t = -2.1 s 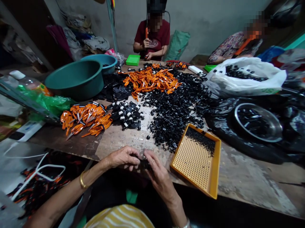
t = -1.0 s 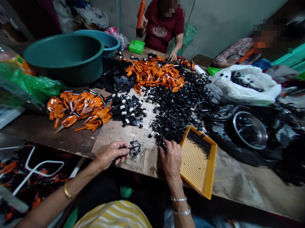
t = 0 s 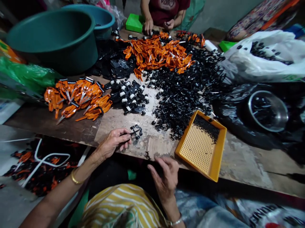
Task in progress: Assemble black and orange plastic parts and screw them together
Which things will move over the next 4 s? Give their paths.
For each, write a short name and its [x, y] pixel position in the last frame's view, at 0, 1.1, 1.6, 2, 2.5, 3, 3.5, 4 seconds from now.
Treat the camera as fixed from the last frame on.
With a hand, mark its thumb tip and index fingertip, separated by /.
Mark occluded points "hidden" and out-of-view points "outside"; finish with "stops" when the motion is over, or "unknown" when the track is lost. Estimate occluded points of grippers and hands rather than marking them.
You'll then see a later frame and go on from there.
black plastic toy car chassis: [135, 132] [136, 133] [139, 143] [138, 145] [139, 146] [130, 140] [123, 137] [116, 137]
black oval plastic cover plate: hidden hidden hidden hidden hidden hidden [142, 114] [137, 131]
left hand: [133, 136]/[131, 135] [134, 136]/[132, 135] [135, 145]/[136, 144] [133, 147]/[136, 145] [133, 148]/[137, 147] [122, 145]/[126, 141] [115, 143]/[119, 140] [110, 143]/[113, 141]
right hand: [153, 164]/[157, 158] [146, 152]/[148, 144] [147, 150]/[146, 141] [143, 147]/[140, 140] [142, 148]/[139, 140] [146, 130]/[144, 122] [148, 114]/[146, 109] [145, 130]/[137, 127]

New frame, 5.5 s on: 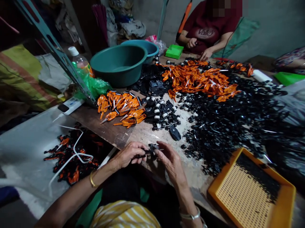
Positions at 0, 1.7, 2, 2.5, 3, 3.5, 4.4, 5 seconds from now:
black plastic toy car chassis: [152, 151] [172, 167] [170, 167] [176, 161] [174, 157] [177, 157] [173, 155] [173, 157]
orange plastic toy car body: hidden [132, 121] [132, 123] [160, 146] [165, 147] [166, 148] [160, 147] [162, 151]
left hand: [145, 154]/[148, 153] [132, 125]/[134, 120] [138, 128]/[135, 125] [153, 134]/[159, 133] [156, 139]/[157, 136] [160, 142]/[159, 132] [170, 150]/[159, 142] [172, 156]/[158, 146]
right hand: [156, 150]/[156, 144] [176, 172]/[175, 169] [174, 170]/[171, 167] [175, 159]/[174, 163] [175, 157]/[175, 163] [177, 156]/[178, 162] [173, 156]/[172, 156] unknown

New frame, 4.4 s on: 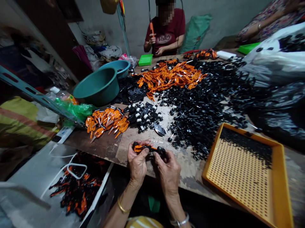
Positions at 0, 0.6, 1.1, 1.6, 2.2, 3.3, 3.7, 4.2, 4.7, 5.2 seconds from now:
black plastic toy car chassis: [155, 153] [156, 154] [157, 155] [160, 153] [147, 155] [143, 147] [142, 148] [143, 148] stops
black oval plastic cover plate: [159, 130] [159, 130] [159, 130] [159, 130] [158, 130] [148, 149] [147, 150] [146, 150] hidden hidden
orange plastic toy car body: [142, 148] [142, 151] [145, 150] [149, 149] [139, 146] [139, 145] [139, 145] [140, 146] stops
left hand: [149, 148]/[139, 144] [149, 153]/[140, 148] [150, 152]/[143, 149] [152, 154]/[152, 144] [138, 145]/[140, 140] [145, 151]/[147, 144] [144, 151]/[146, 142] [145, 153]/[148, 145] stops

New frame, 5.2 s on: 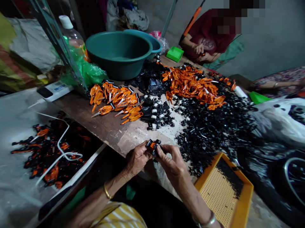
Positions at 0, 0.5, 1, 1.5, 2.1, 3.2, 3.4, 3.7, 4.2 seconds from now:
black plastic toy car chassis: [153, 149] [154, 147] [155, 150] [174, 164] [195, 192] [195, 187] [195, 187] [196, 186] [193, 186]
black oval plastic cover plate: hidden hidden [162, 158] [192, 175] [215, 209] [214, 199] [215, 199] [215, 198] [208, 194]
orange plastic toy car body: [152, 145] [152, 143] [151, 145] [172, 155] [197, 178] [194, 172] [195, 172] [194, 172] [191, 171]
left hand: [155, 151]/[159, 146] [159, 156]/[161, 141] [158, 145]/[162, 143] [185, 171]/[185, 163] [207, 188]/[199, 189] [205, 182]/[198, 183] [206, 182]/[198, 184] [206, 181]/[198, 183] [204, 176]/[201, 182]
right hand: [162, 157]/[157, 147] [158, 154]/[158, 146] [166, 160]/[167, 150] [180, 173]/[174, 162] unknown

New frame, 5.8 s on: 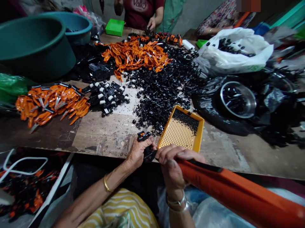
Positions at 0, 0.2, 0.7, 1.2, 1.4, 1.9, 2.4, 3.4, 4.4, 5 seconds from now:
orange electric screwdriver: [234, 191] [245, 179] [293, 183] [270, 165] [264, 163] [277, 170] [263, 185] [254, 176] [239, 185] [226, 180]
left hand: [156, 138]/[153, 143] [156, 137]/[151, 141] [155, 137]/[151, 142] [155, 138]/[151, 144] [156, 139]/[151, 144] [154, 138]/[150, 142] [157, 143]/[157, 143] [157, 145]/[155, 143] [152, 138]/[147, 136] [154, 138]/[150, 137]
right hand: [167, 156]/[168, 162] [179, 157]/[184, 156] [223, 151]/[234, 147] [214, 143]/[220, 142] [210, 142]/[223, 139] [218, 145]/[232, 141] [218, 164]/[242, 154] [208, 154]/[224, 145] [193, 165]/[191, 170] [186, 161]/[184, 165]

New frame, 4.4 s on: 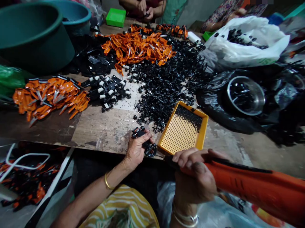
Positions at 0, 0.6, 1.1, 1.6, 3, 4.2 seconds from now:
black plastic toy car chassis: [145, 142] [146, 141] [146, 142] [147, 141] [163, 136] [148, 155]
black oval plastic cover plate: [147, 146] [149, 146] [149, 146] [149, 146] hidden [148, 159]
orange plastic toy car body: [140, 132] [141, 132] [141, 133] [141, 133] [165, 126] [146, 144]
orange electric screwdriver: [250, 185] [233, 179] [234, 181] [230, 182] outside [280, 200]
left hand: [152, 133]/[148, 132] [154, 134]/[151, 133] [154, 134]/[151, 133] [155, 134]/[152, 133] [179, 141]/[175, 137] [159, 152]/[158, 148]
right hand: [197, 163]/[195, 168] [189, 158]/[186, 162] [192, 162]/[189, 165] [188, 161]/[198, 155] [264, 186]/outside [223, 173]/[255, 168]

